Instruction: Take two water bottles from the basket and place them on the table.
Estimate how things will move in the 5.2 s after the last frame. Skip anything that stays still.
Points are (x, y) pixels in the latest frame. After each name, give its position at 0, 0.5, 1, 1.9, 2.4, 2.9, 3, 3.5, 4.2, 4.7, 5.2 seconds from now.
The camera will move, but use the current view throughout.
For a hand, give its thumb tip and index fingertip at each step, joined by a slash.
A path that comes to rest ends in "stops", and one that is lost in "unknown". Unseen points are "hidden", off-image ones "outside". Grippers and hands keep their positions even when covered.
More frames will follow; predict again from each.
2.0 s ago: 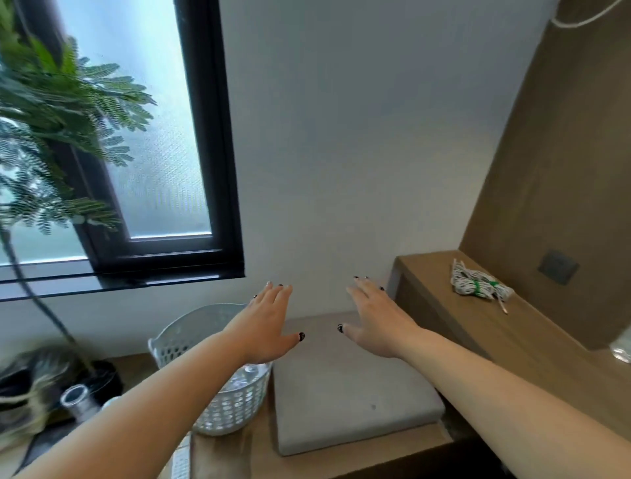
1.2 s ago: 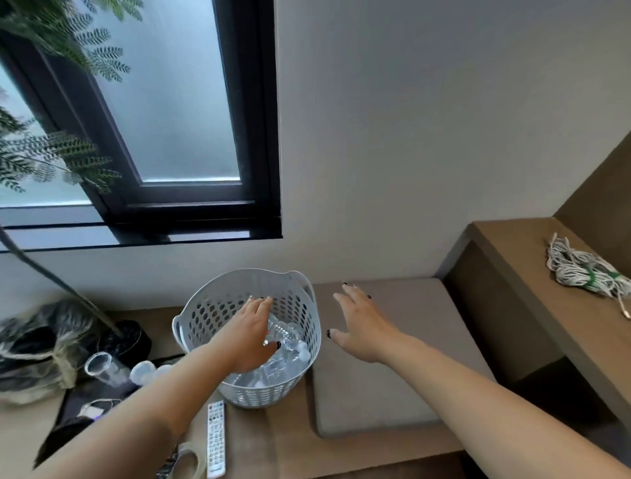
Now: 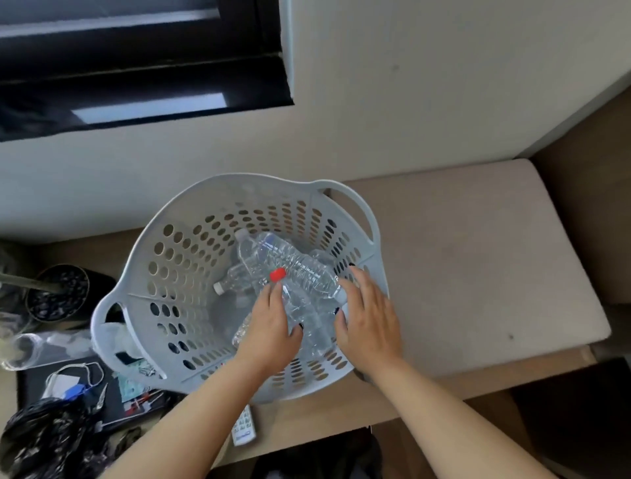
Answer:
clear water bottle with white cap: (304, 268) (312, 271) (297, 293) (326, 274) (327, 266) (320, 272) (323, 271) (326, 267) (439, 315) hidden hidden
clear water bottle with white cap: hidden hidden hidden (286, 331) (292, 331) (277, 333) (274, 312) (265, 314) (317, 301) hidden hidden
left hand: (300, 317)/(278, 277) (321, 295)/(317, 248) (310, 314)/(297, 270) (298, 263)/(308, 265) (320, 301)/(306, 281) (303, 331)/(296, 289) (293, 329)/(280, 293) (250, 314)/(243, 315) (365, 463)/(371, 340) unknown
right hand: (339, 318)/(342, 283) (347, 312)/(355, 273) (344, 314)/(354, 276) (322, 307)/(352, 292) (324, 301)/(349, 288) (319, 305)/(346, 287) (319, 304)/(346, 288) (317, 307)/(346, 292) (423, 342)/(423, 327) unknown

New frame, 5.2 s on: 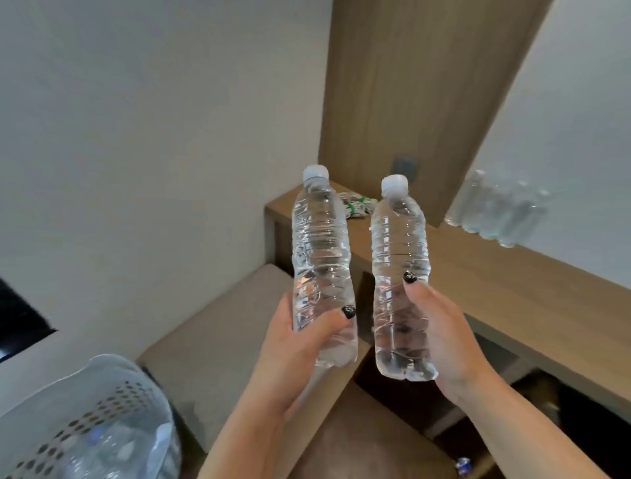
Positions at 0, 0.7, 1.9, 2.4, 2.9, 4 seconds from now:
clear water bottle with white cap: (400, 279) outside (604, 213) (565, 215) (547, 228) (544, 230)
clear water bottle with white cap: (322, 267) (555, 227) (533, 180) (523, 184) (514, 193) (558, 188)
left hand: (350, 328)/(336, 295) (582, 244)/(549, 243) (553, 183)/(537, 176) (540, 187)/(527, 176) (536, 191)/(518, 189) (576, 195)/(567, 180)
right hand: (401, 284)/(383, 302) outside/(620, 267) (587, 217)/(603, 211) (553, 219)/(568, 215) (537, 236)/(546, 226) (604, 157)/(602, 161)

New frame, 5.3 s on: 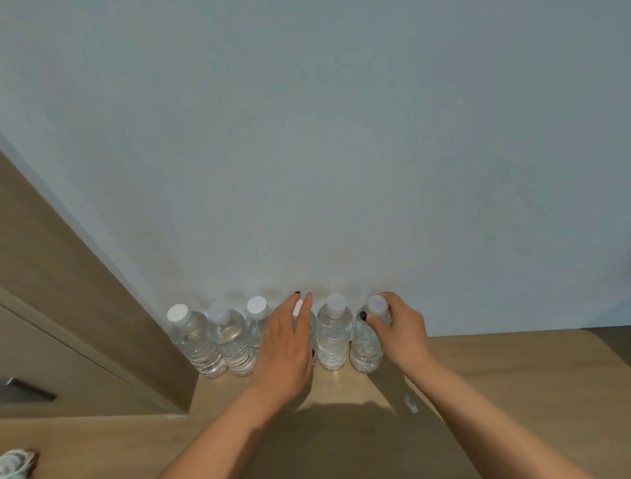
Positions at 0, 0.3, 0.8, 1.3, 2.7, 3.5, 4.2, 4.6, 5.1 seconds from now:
left hand: (302, 356)/(305, 299) (298, 363)/(305, 304) (295, 374)/(304, 306) (300, 341)/(282, 282) unknown
right hand: (371, 313)/(371, 303) (367, 315)/(383, 301) (363, 315)/(381, 306) (375, 327)/(394, 280) outside unknown

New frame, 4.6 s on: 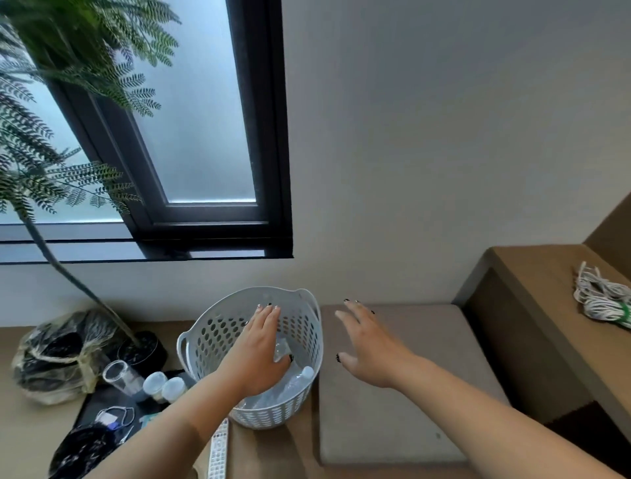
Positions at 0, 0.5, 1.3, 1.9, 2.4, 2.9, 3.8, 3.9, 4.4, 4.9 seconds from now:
clear water bottle with white cap: (289, 388) (289, 388) (280, 388) (272, 358) (277, 339) (286, 349) (289, 380) (289, 378) (280, 369) (285, 373)
clear water bottle with white cap: hidden (250, 328) (250, 328) (250, 328) (250, 328) (250, 328) (258, 342) (256, 347) (242, 342) (224, 335)
left hand: (291, 347)/(274, 298) (256, 357)/(251, 322) (262, 374)/(257, 349) (263, 384)/(258, 354) (265, 364)/(260, 342) (286, 373)/(284, 373) (267, 359)/(252, 355) (264, 357)/(251, 362) (254, 359)/(255, 366) (242, 359)/(254, 365)
right hand: (334, 346)/(334, 303) (291, 351)/(304, 325) (293, 383)/(295, 374) (278, 365)/(284, 347) (281, 334)/(289, 314) (275, 336)/(291, 325) (282, 352)/(293, 359) (278, 351)/(292, 359) (271, 337)/(276, 352) (287, 332)/(276, 347)

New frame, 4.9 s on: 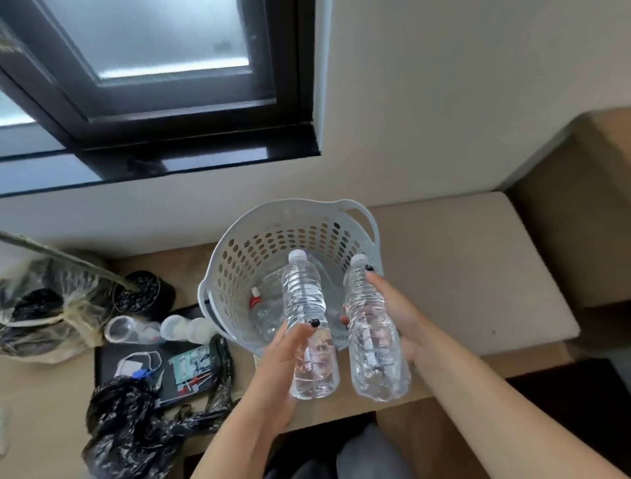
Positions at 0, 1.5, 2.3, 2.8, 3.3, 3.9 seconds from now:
clear water bottle with white cap: (373, 329) hidden hidden outside outside outside
clear water bottle with white cap: (309, 325) hidden hidden hidden hidden outside

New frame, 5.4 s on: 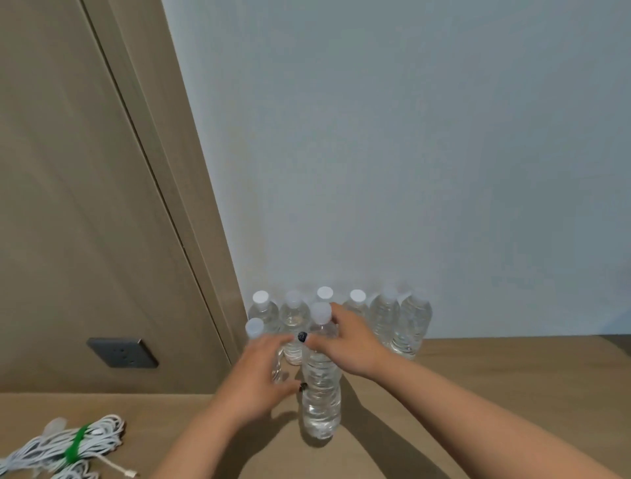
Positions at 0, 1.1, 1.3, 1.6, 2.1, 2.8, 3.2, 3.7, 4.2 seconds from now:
clear water bottle with white cap: (320, 372) (301, 357) (296, 357) (295, 357) (294, 356) stops
left hand: (302, 378)/(296, 330) (254, 380)/(262, 322) (256, 379)/(262, 321) (255, 378)/(261, 320) (267, 350)/(259, 304) (275, 385)/(238, 327) (241, 471)/(186, 404) outside unknown
right hand: (302, 334)/(308, 315) (283, 344)/(309, 334) (278, 345)/(302, 335) (278, 347)/(301, 335) (289, 345)/(305, 318) (328, 366)/(323, 304) (294, 438)/(280, 357) outside unknown

